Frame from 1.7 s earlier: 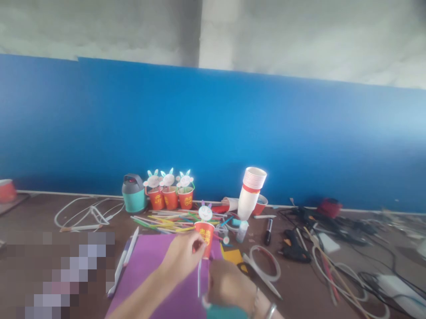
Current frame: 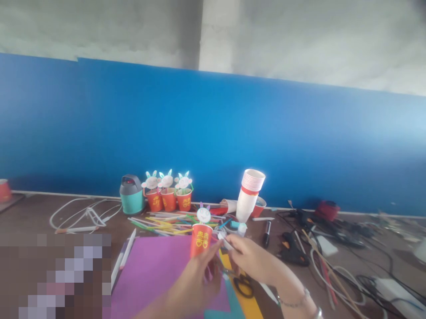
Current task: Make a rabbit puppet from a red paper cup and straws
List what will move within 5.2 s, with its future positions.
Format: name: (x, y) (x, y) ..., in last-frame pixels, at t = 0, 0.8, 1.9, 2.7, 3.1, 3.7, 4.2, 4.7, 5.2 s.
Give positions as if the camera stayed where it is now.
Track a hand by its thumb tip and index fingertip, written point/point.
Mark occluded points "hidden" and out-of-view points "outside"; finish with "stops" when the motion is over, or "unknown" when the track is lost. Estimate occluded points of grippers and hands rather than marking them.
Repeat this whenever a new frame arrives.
thin white tape roll: (228, 245) hidden hidden hidden hidden hidden (261, 282) stops
small white paper oval: (208, 274) (212, 239) (205, 252) (207, 234) hidden hidden hidden hidden hidden
left hand: (220, 276)/(225, 242) (215, 253)/(209, 251) (202, 256)/(204, 268) (189, 238)/(188, 245) (198, 227)/(193, 238) (198, 228)/(204, 238) (203, 228)/(212, 243) (203, 230)/(214, 242) (210, 241)/(207, 254)
right hand: (233, 250)/(232, 256) (221, 256)/(212, 254) (209, 250)/(211, 272) (208, 245)/(207, 259) (241, 277)/(238, 276) (219, 238)/(217, 245) (208, 255)/(201, 259) (209, 247)/(206, 252) (208, 243)/(211, 255)

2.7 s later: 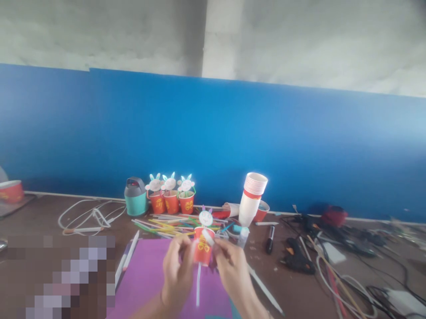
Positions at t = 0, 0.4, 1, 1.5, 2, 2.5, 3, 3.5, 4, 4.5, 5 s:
small white paper oval: (208, 237) hidden hidden hidden hidden hidden (213, 244) (209, 241) stops
left hand: (191, 241)/(190, 248) (200, 230)/(195, 241) (200, 231)/(206, 241) (205, 231)/(214, 247) (205, 233)/(216, 246) (212, 244)/(209, 257) (214, 246)/(210, 257) (207, 244)/(205, 257) (206, 249)/(208, 260) (206, 250)/(207, 261) (205, 243)/(205, 251)
right hand: (210, 248)/(209, 263) (243, 283)/(241, 281) (221, 242)/(219, 249) (210, 259)/(203, 262) (211, 251)/(208, 255) (210, 246)/(213, 259) (211, 242)/(211, 255) (214, 244)/(209, 250) (213, 244)/(210, 255) (214, 245)/(211, 256) (249, 252)/(252, 249)

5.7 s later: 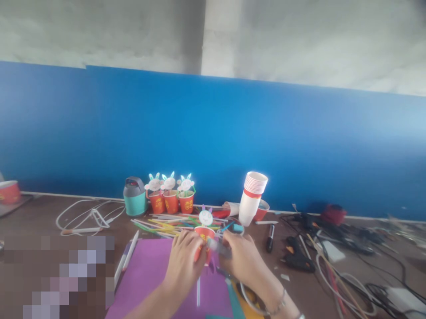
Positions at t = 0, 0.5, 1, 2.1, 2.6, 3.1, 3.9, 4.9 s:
red paper cup rabbit puppet with straws: (204, 240) (204, 240) (204, 240) (204, 240) (204, 240) (204, 240) (193, 248) (195, 248)
small glue stick: (218, 245) (222, 245) hidden (247, 239) stops
small white paper oval: (205, 244) (204, 242) (204, 240) (209, 241) (191, 225) stops
left hand: (203, 246)/(205, 252) (204, 246)/(204, 253) (198, 245)/(201, 247) (199, 247)/(203, 243) (177, 246)/(183, 233) (188, 229)/(186, 231) (187, 227)/(188, 228) (193, 232)/(193, 233)

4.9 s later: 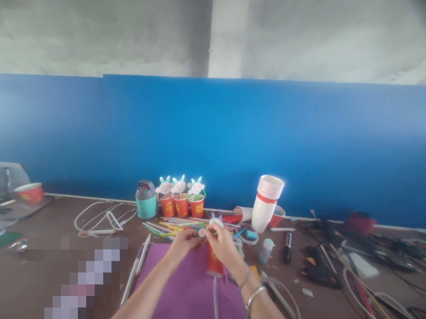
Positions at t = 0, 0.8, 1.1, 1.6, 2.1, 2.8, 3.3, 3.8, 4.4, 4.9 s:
left hand: (205, 238)/(205, 239) (205, 234)/(203, 245) (206, 234)/(203, 245) (205, 234)/(203, 245) (204, 234)/(200, 243) (201, 232)/(200, 239) (201, 239)/(199, 228) (211, 251)/(218, 237) (229, 262)/(238, 255) (235, 253)/(235, 256)
right hand: (205, 230)/(207, 237) (208, 232)/(206, 238) (208, 233)/(206, 239) (207, 233)/(206, 239) (206, 233)/(204, 239) (247, 236)/(242, 239) (245, 255)/(240, 254) (243, 252)/(239, 249) (238, 251)/(235, 245) (242, 252)/(237, 244)

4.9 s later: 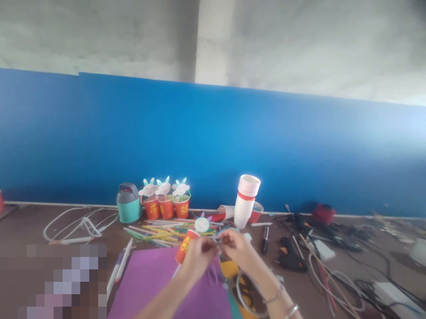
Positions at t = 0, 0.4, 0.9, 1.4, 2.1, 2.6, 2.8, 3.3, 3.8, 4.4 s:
red paper cup rabbit puppet with straws: (188, 245) (188, 245) (188, 245) (188, 245) (188, 245) (188, 245) (188, 245) (177, 245) stops
small glue stick: (247, 238) (247, 238) (247, 238) (232, 230) (228, 228) (228, 228) (228, 228) hidden hidden hidden
left hand: (217, 249)/(217, 251) (217, 247)/(215, 249) (218, 251)/(216, 249) (217, 248)/(217, 248) (199, 240)/(206, 232) (202, 244)/(210, 242) (207, 244)/(211, 241) (202, 238)/(204, 236) (202, 238)/(203, 236) (203, 234)/(202, 234)
right hand: (222, 247)/(218, 240) (254, 239)/(251, 228) (248, 249)/(246, 246) (234, 249)/(235, 246) (230, 248)/(222, 243) (217, 251)/(216, 258) (212, 238)/(214, 247) (212, 230)/(212, 226) (206, 230)/(212, 235) (207, 229)/(212, 237)

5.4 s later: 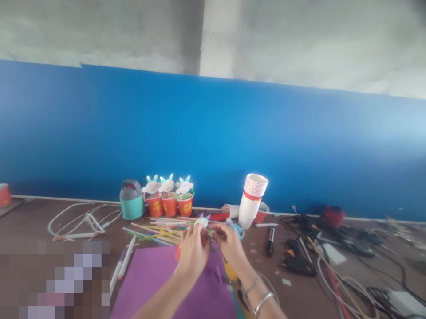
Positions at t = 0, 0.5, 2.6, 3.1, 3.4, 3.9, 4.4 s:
red paper cup rabbit puppet with straws: (180, 251) (179, 251) (194, 250) (209, 242) (210, 254) (203, 252) (202, 251)
small white paper oval: (211, 233) (212, 233) (215, 232) (224, 224) stops
right hand: (212, 233)/(209, 228) (210, 232)/(211, 231) (213, 230)/(215, 238) (222, 222)/(222, 230) (223, 221)/(224, 228) (223, 222)/(222, 224) (224, 224)/(222, 227)

